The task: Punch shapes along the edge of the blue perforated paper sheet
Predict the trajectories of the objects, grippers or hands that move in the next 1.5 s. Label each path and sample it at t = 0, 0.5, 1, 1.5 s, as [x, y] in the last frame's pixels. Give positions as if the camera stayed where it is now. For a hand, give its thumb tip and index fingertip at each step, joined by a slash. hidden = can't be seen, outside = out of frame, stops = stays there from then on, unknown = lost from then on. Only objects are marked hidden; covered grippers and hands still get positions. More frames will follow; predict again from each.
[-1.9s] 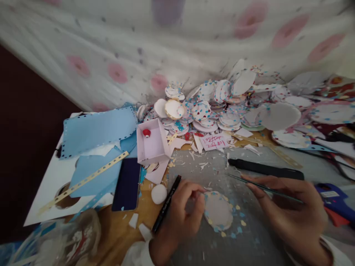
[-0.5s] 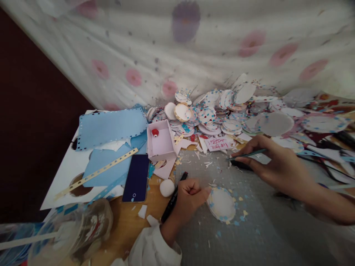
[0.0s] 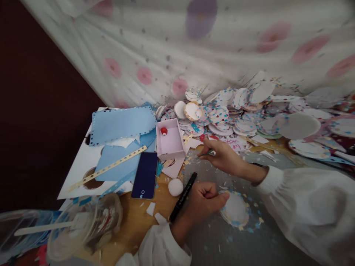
teal tweezers: [210, 153] [203, 152] [289, 179] [282, 200]
left hand: [235, 193]/[206, 200] [235, 193]/[205, 201] [220, 180]/[207, 192] [227, 189]/[229, 187]
right hand: [201, 156]/[204, 156] [195, 153]/[199, 154] [262, 176]/[287, 185] [264, 195]/[289, 210]

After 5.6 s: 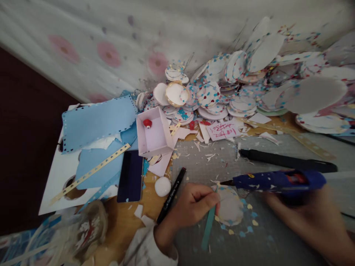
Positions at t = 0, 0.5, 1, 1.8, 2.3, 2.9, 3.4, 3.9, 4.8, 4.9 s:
teal tweezers: [209, 224] [210, 222] [210, 223] [203, 224] outside [343, 256] [304, 238] [292, 236] [287, 235] [285, 237]
blue hot glue gun: [283, 183] [282, 182] [283, 183] [335, 189] outside stops
tiny yellow paper heart: [218, 183] [217, 183] [217, 183] [205, 179] [225, 205] [251, 198] [231, 196] [226, 196] hidden hidden
left hand: [222, 193]/[215, 217] [223, 193]/[215, 217] [223, 194]/[215, 216] [210, 188]/[206, 210] [230, 211]/[234, 243] [224, 204]/[218, 191] [259, 257]/[236, 186] [254, 244]/[236, 187] [219, 196]/[222, 200] [220, 196]/[222, 200]

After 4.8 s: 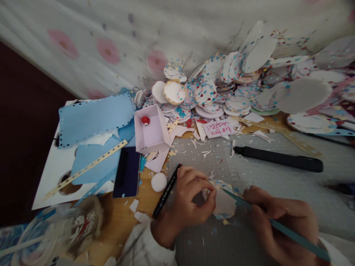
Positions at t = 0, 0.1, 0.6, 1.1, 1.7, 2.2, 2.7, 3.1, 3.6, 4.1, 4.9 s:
teal tweezers: [273, 222] [271, 224] [257, 222] [276, 224] [272, 183] [284, 178] [290, 179] [291, 178] [299, 177] [295, 159] [217, 132]
left hand: [213, 190]/[215, 193] [213, 189]/[215, 193] [213, 190]/[216, 194] [212, 190]/[215, 193] [213, 186]/[215, 190] [213, 186]/[214, 184] [218, 195]/[212, 170] [192, 175]/[195, 185] [184, 169]/[196, 189] [187, 169]/[192, 190] [183, 171]/[191, 203]
right hand: [248, 204]/[271, 226] [248, 205]/[271, 231] [242, 210]/[261, 234] [255, 208]/[278, 226] [270, 171]/[274, 184] [277, 167]/[283, 176] [282, 167]/[288, 176] [285, 169]/[289, 175] [290, 167]/[286, 171] [278, 158]/[281, 154] [205, 136]/[220, 132]

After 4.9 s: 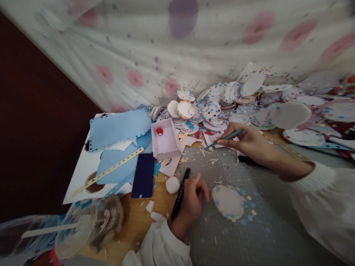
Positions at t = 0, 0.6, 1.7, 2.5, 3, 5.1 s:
teal tweezers: [225, 139] [240, 142] [251, 152] [273, 185] [275, 187] [210, 203]
tiny blue paper heart: hidden hidden hidden [223, 176] hidden [210, 170]
left hand: [197, 171]/[204, 201] [198, 171]/[203, 200] [203, 173]/[209, 194] [221, 179]/[222, 178] [218, 179]/[219, 182] [215, 177]/[211, 193]
right hand: [216, 141]/[227, 140] [228, 145]/[236, 145] [239, 155]/[245, 155] [253, 181]/[260, 186] [253, 182]/[261, 186] unknown

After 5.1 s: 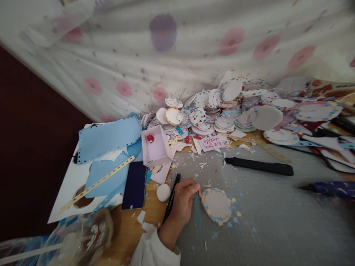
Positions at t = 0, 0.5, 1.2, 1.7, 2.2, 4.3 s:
teal tweezers: [197, 209] [202, 215] [204, 215] [204, 214] [204, 215] [197, 212]
blue hot glue gun: [335, 190] [265, 168] [256, 182] [255, 182] [255, 183] [320, 184]
tiny blue paper heart: [196, 176] [202, 181] [206, 182] [206, 183] [206, 183] hidden
left hand: [201, 183]/[199, 199] [206, 190]/[205, 206] [211, 192]/[207, 210] [212, 192]/[207, 211] [211, 194]/[207, 211] [197, 186]/[198, 198]

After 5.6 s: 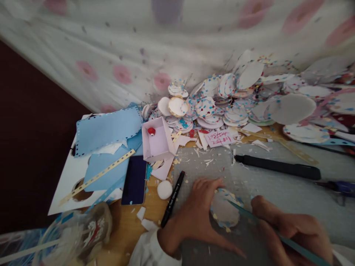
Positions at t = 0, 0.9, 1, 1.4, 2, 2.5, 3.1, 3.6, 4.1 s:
teal tweezers: [275, 233] [253, 229] [254, 228] [251, 228] [273, 206] [289, 193] [290, 193] [287, 186] [345, 221]
dark blue smartphone: [135, 180] [135, 180] [135, 180] [135, 180] [135, 180] [135, 180] [134, 173] [135, 171] [130, 183]
left hand: [247, 264]/[228, 184] [240, 241]/[227, 186] [225, 216]/[221, 183] [215, 197]/[216, 183] [211, 196]/[213, 183] [156, 176]/[148, 166] [143, 172]/[123, 166] [144, 171]/[118, 166] [164, 193]/[147, 175]
right hand: [258, 215]/[284, 242] [246, 221]/[264, 249] [247, 220]/[266, 251] [244, 218]/[267, 252] [258, 202]/[256, 202] [277, 189]/[269, 185] [277, 189]/[265, 185] [277, 185]/[264, 182] [331, 227]/[314, 209]

